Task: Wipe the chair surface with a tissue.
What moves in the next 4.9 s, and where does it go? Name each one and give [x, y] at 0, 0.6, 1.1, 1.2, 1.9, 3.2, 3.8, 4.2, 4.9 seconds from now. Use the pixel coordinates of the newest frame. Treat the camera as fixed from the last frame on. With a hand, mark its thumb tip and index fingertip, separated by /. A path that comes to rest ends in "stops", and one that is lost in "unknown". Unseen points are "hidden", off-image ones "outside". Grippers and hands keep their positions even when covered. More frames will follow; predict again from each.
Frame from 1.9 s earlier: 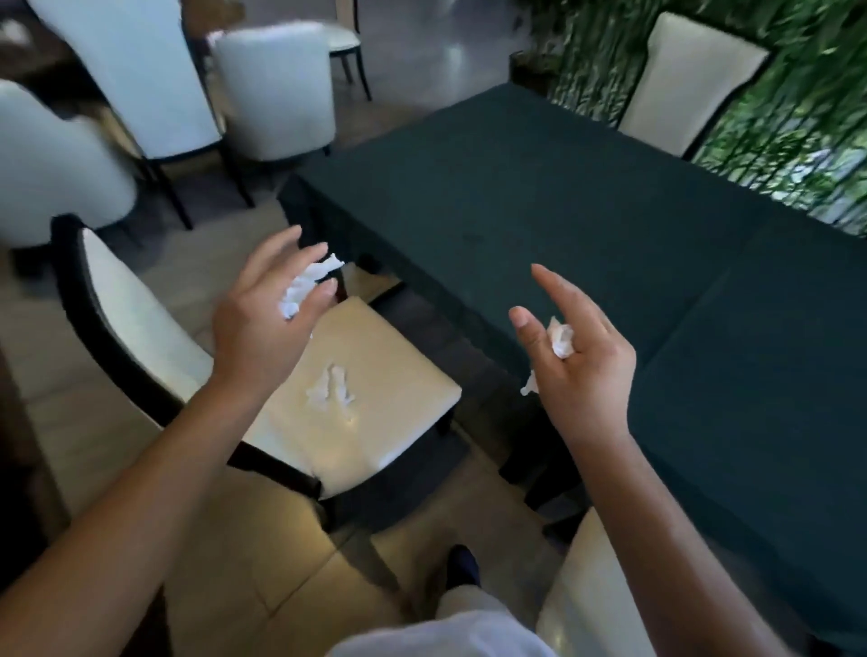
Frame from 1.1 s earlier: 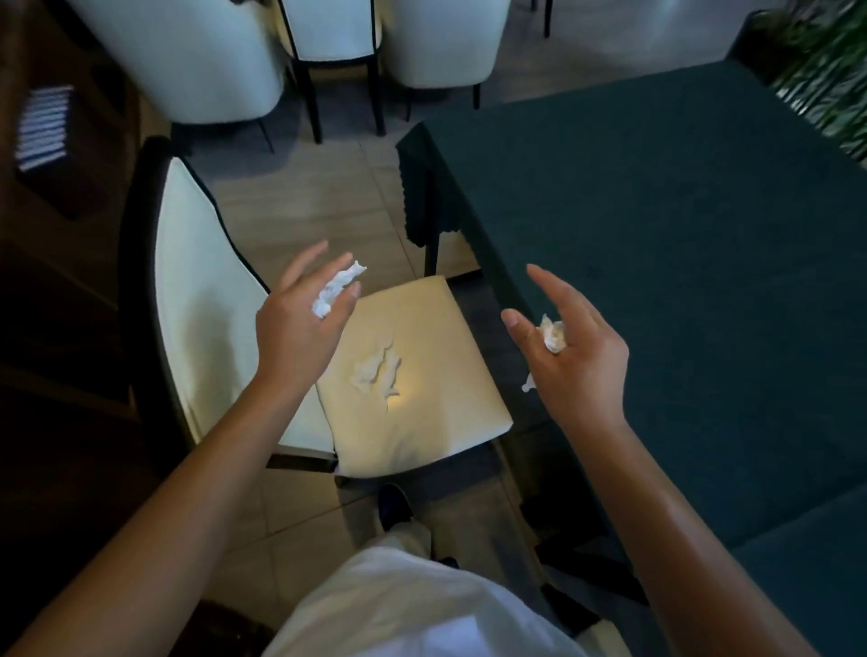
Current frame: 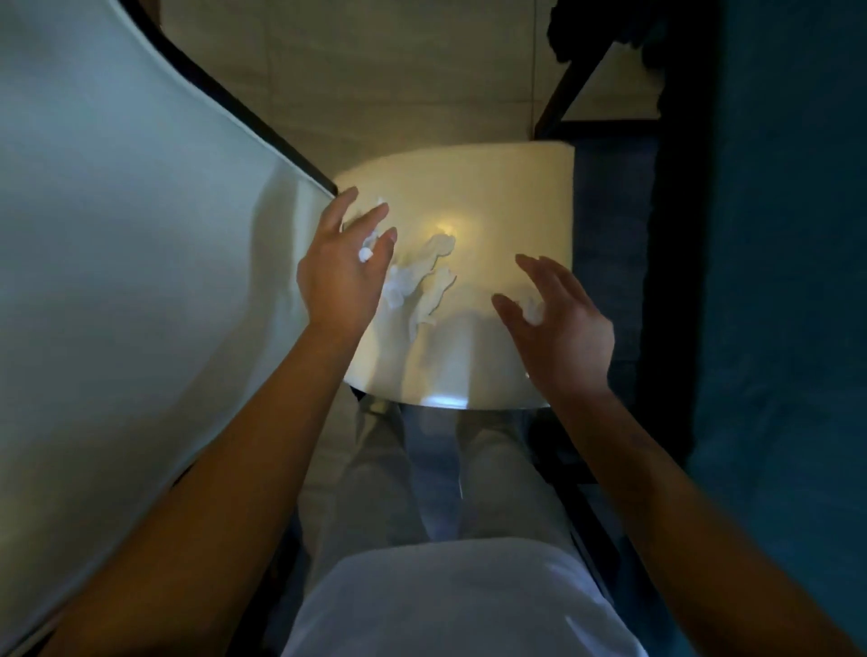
crumpled white tissue: [370, 241] [387, 265] [389, 284] [389, 283] [389, 283] [401, 237] hidden hidden hidden
crumpled white tissue: [534, 310] [442, 300] [429, 314] [429, 316] [458, 294] [557, 239] hidden hidden hidden
twisted white tissue: [431, 297] [431, 297] [431, 297] [424, 296] [447, 279] hidden hidden hidden hidden
left hand: [387, 229]/[381, 209] [399, 265]/[397, 248] [407, 285]/[400, 264] [409, 287]/[402, 268] [393, 291]/[393, 268] [452, 223]/[442, 174] unknown
right hand: [499, 293]/[523, 254] [426, 298]/[432, 270] [415, 315]/[421, 285] [421, 319]/[424, 291] [459, 303]/[462, 288] [509, 207]/[532, 153] unknown

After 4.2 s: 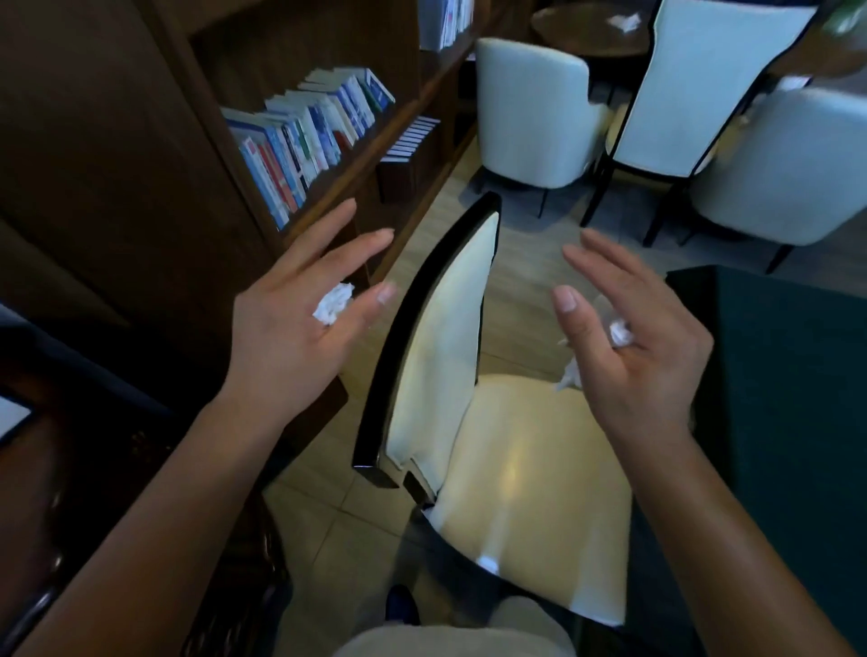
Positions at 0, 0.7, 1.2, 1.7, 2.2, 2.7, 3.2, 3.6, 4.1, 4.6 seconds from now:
crumpled white tissue: [332, 303] [372, 191] [352, 118] [411, 103] [487, 126] [490, 94] [497, 115] [512, 103] [591, 78] [639, 45]
crumpled white tissue: [612, 335] [639, 221] [531, 192] [543, 178] [617, 248] [514, 186] [510, 161] [548, 152] [588, 141] [650, 100]
left hand: [384, 283]/[375, 234] [418, 172]/[416, 130] [383, 102]/[396, 71] [439, 97]/[455, 65] [521, 129]/[547, 93] [511, 99]/[540, 74] [512, 122]/[547, 94] [531, 107]/[563, 92] [604, 79]/[633, 74] [652, 44]/[676, 44]
right hand: [570, 287]/[581, 251] [601, 166]/[624, 132] [507, 144]/[539, 130] [527, 122]/[568, 111] [610, 185]/[654, 176] [527, 131]/[571, 127] [527, 111]/[569, 115] [555, 112]/[591, 111] [599, 117]/[629, 125] [675, 72]/[698, 83]

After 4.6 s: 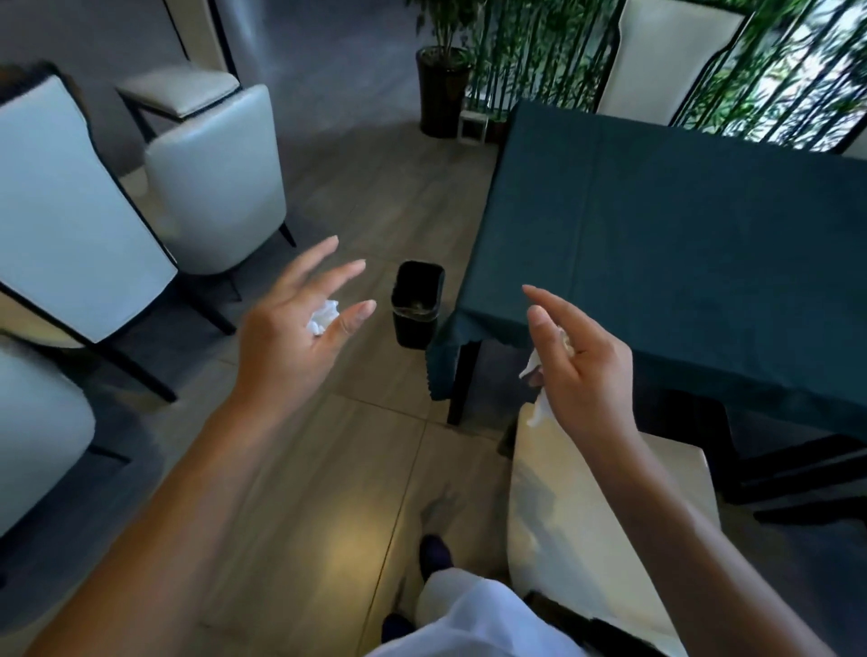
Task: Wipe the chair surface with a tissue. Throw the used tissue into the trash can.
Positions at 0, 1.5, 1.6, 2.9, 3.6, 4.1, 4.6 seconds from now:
crumpled white tissue: [322, 318] [370, 131] [382, 129] [443, 142] [426, 221] [433, 254] [405, 282]
crumpled white tissue: [553, 352] [458, 155] [466, 155] [454, 186] [389, 263] [402, 298] [412, 313]
left hand: [366, 303]/[360, 268] [375, 84]/[384, 81] [387, 82]/[396, 78] [447, 104]/[455, 108] [431, 199]/[438, 207] [441, 239]/[446, 245] [422, 277]/[420, 279]
right hand: [544, 308]/[535, 283] [416, 82]/[432, 81] [425, 85]/[441, 83] [457, 114]/[464, 122] [415, 218]/[421, 230] [424, 261]/[428, 275] [421, 286]/[427, 299]

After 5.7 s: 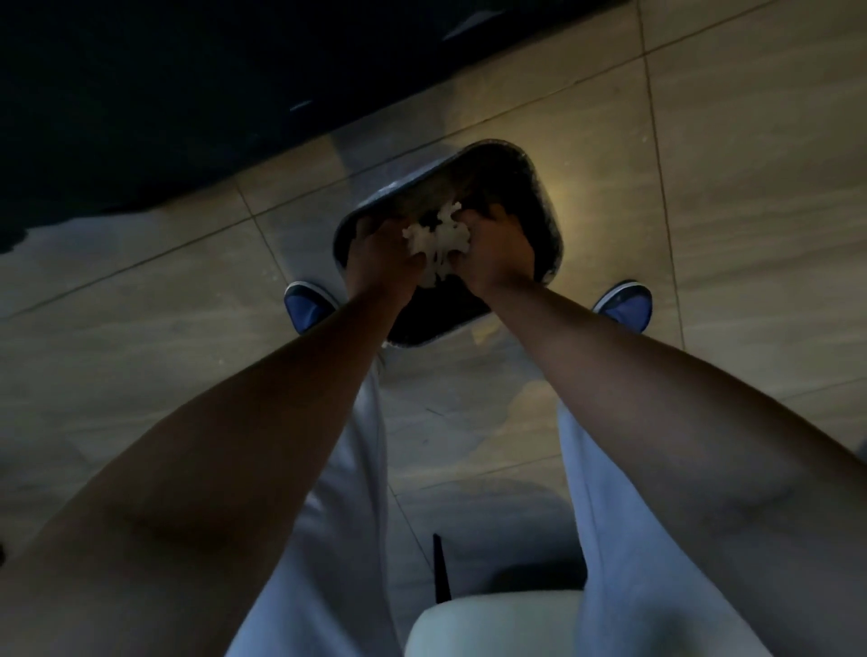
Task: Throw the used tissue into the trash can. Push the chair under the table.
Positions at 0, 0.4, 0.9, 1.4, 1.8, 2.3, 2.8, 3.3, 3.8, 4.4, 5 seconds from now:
left hand: [420, 251]/[407, 223] [363, 277]/[355, 254] [155, 371]/[155, 282] outside unknown
right hand: [449, 256]/[453, 217] [478, 258]/[485, 227] [305, 377]/[293, 234] outside unknown

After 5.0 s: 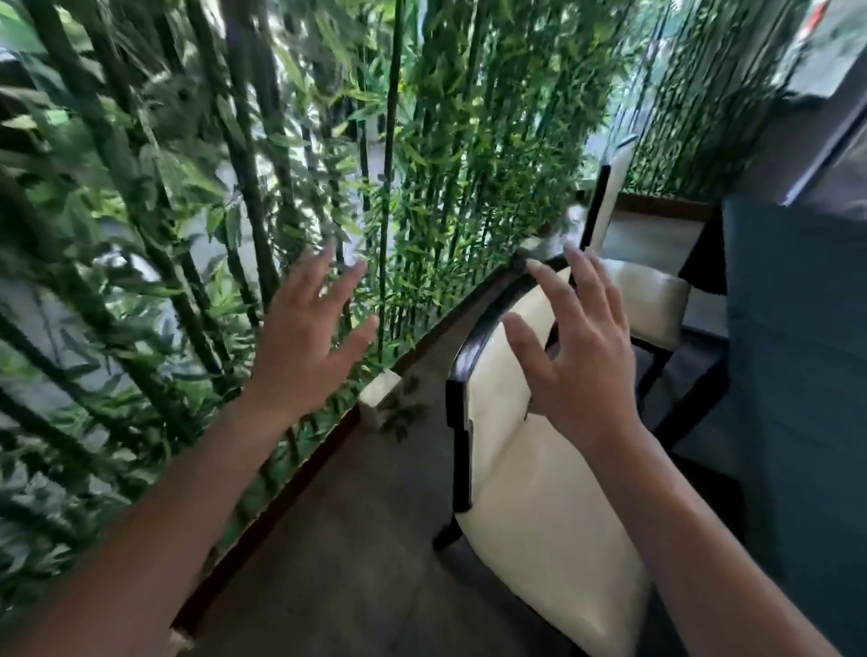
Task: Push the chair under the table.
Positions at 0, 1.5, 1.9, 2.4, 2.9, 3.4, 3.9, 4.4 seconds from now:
cream high-back chair with black frame: [522, 447] [522, 447] [522, 447] [522, 447] [527, 438] [526, 436] [554, 452] [541, 448]
left hand: [373, 315]/[358, 256] [560, 213]/[583, 193] [578, 242]/[604, 225] [571, 249]/[598, 245] [522, 286]/[539, 294] [532, 277]/[551, 285] [571, 284]/[588, 294] [551, 285]/[568, 295]
right hand: [514, 310]/[534, 263] [606, 230]/[652, 229] [632, 237]/[679, 232] [559, 270]/[597, 268] [485, 328]/[501, 341] [499, 320]/[509, 338] [539, 340]/[558, 358] [517, 333]/[534, 354]

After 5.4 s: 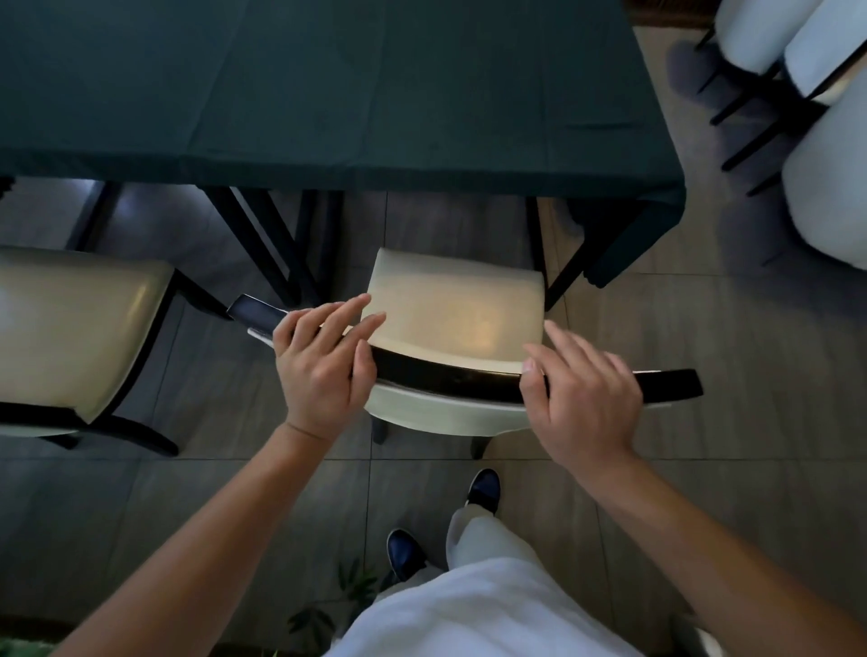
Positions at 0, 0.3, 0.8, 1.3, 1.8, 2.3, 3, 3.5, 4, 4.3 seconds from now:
cream high-back chair with black frame: [450, 362] [454, 358] [441, 338] [466, 328] [447, 312] [455, 299] [459, 277] [483, 263] [414, 240] [454, 237]
left hand: [358, 329]/[376, 310] [369, 321]/[386, 295] [338, 282]/[350, 248] [396, 280]/[397, 236] [376, 242]/[380, 189] [394, 211]/[400, 186] [398, 174]/[394, 136] [441, 142]/[442, 101] [357, 83]/[354, 59] [410, 96]/[403, 71]
right hand: [536, 356]/[534, 345] [559, 342]/[563, 308] [519, 315]/[527, 286] [592, 289]/[595, 252] [547, 262]/[554, 223] [565, 234]/[563, 211] [568, 188]/[565, 163] [607, 147]/[595, 135] [499, 130]/[499, 117] [556, 111]/[551, 98]

